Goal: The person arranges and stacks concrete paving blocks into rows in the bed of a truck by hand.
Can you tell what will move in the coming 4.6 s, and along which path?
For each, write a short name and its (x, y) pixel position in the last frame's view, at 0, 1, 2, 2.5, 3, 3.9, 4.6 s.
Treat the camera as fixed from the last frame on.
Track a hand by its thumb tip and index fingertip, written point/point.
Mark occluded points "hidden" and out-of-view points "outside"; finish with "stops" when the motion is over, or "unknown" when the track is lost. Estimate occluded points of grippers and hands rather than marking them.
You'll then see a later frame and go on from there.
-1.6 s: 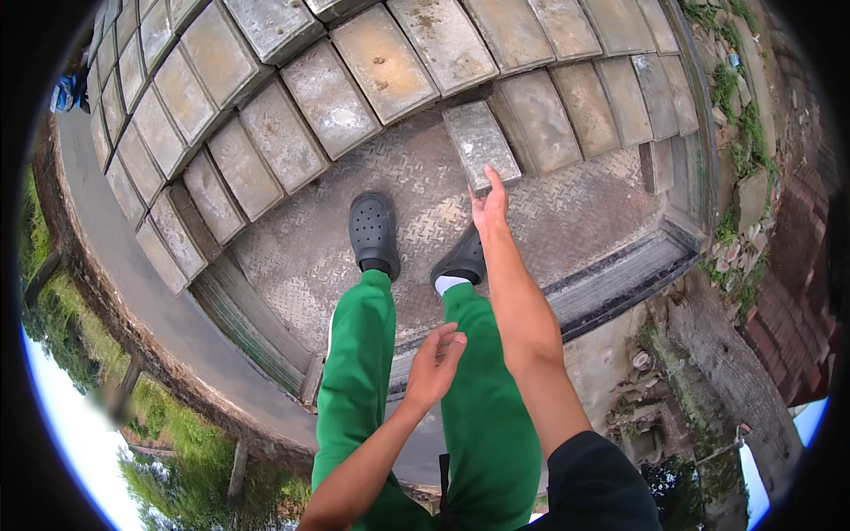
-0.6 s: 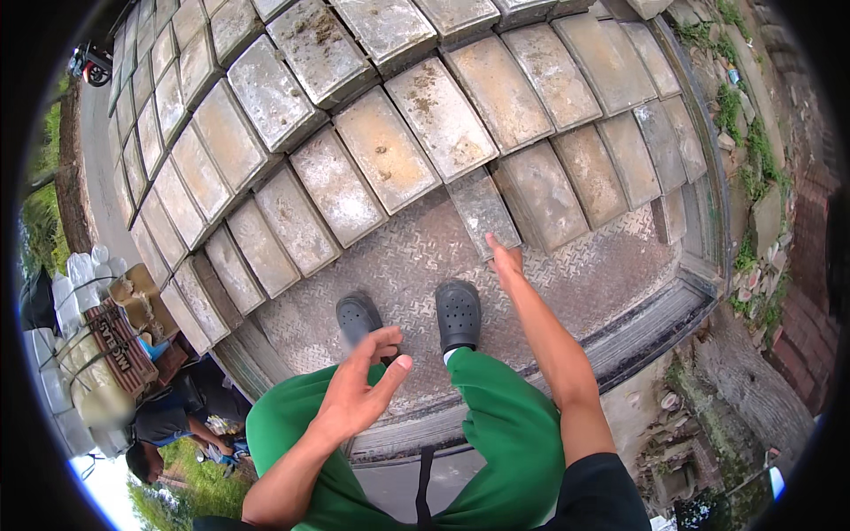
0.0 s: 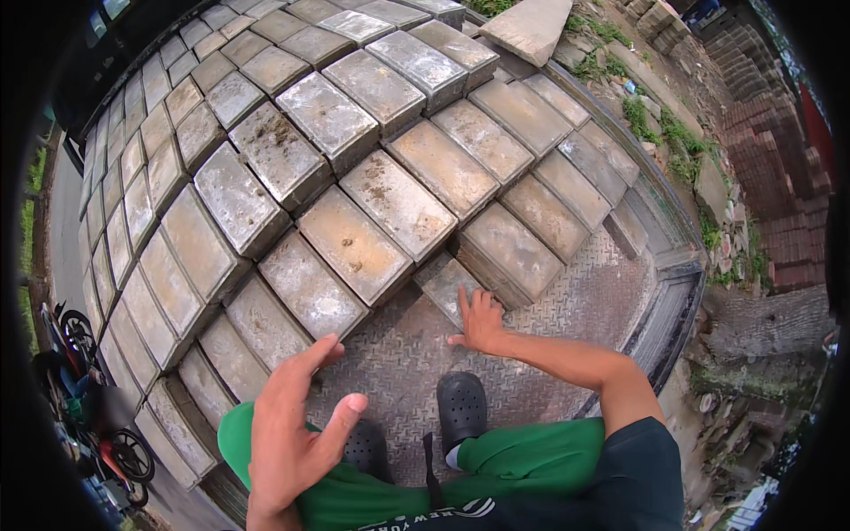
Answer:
gray paving block with white stains: (452, 285) (443, 309) (199, 527) (179, 456) (193, 419) (192, 427) (192, 427)
left hand: (362, 406)/(331, 347) (244, 508)/(206, 466) (239, 474)/(217, 442) (208, 397)/(175, 379) (214, 376)/(170, 357) (299, 345)/(259, 282) (266, 347)/(229, 292)
right hand: (450, 340)/(465, 287) (447, 323)/(473, 266) (282, 425)/(252, 340) (249, 440)/(217, 371) (248, 431)/(214, 373) (459, 293)/(460, 259) (489, 273)/(535, 238)

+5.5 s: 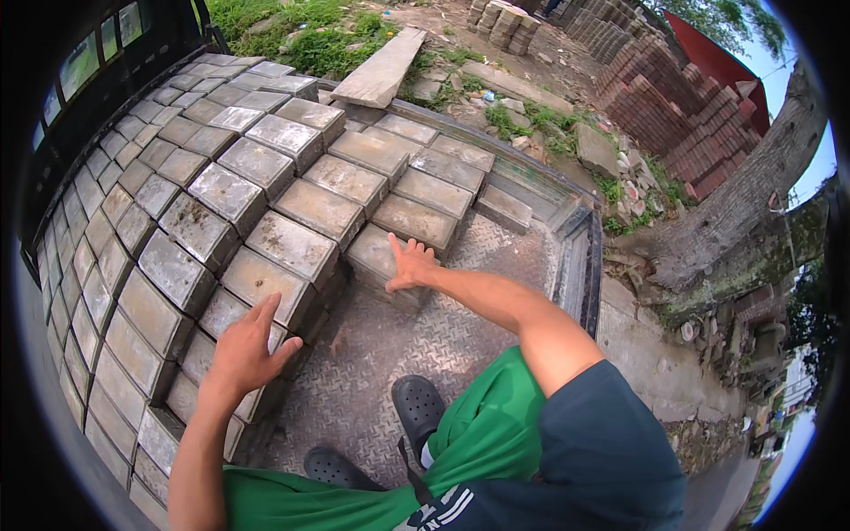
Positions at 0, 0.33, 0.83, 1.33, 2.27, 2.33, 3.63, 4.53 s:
gray-brown paving block: (386, 260) (394, 277) (362, 308) (210, 384) (168, 424) (167, 424) (188, 411) (188, 411)
left hand: (296, 345)/(274, 293) (225, 348)/(195, 302) (177, 338)/(151, 318) (156, 391)/(135, 387) (155, 398)/(140, 389) (156, 400)/(141, 390) (185, 376)/(157, 357) (363, 273)/(327, 214)
right hand: (390, 292)/(398, 235) (405, 304)/(401, 250) (382, 329)/(379, 261) (247, 394)/(225, 328) (199, 419)/(204, 380) (198, 421)/(203, 383) (425, 223)/(432, 223) (393, 306)/(421, 267)

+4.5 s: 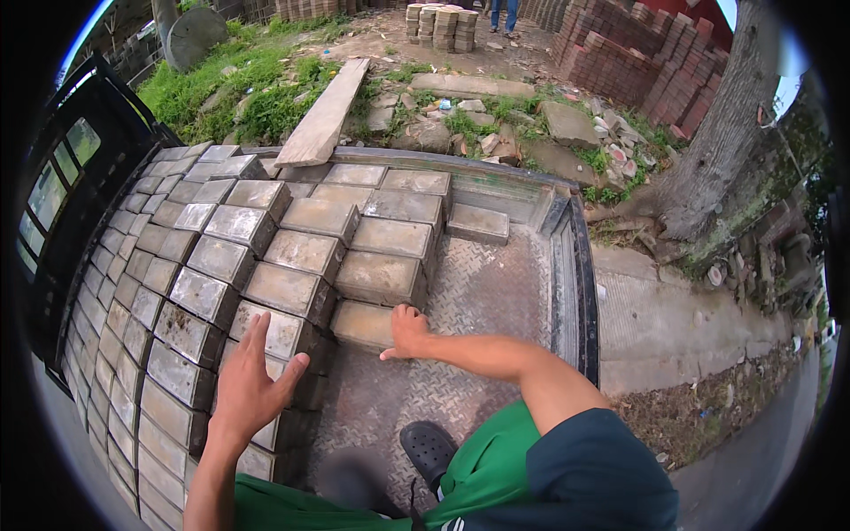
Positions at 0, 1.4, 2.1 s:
tan-orange paving block: (368, 327) (369, 328) (390, 363)
left hand: (305, 363)/(263, 314) (352, 458)/(327, 410) (172, 408)/(152, 389)
right hand: (385, 356)/(404, 312) (379, 353)/(370, 304) (411, 390)/(385, 342)

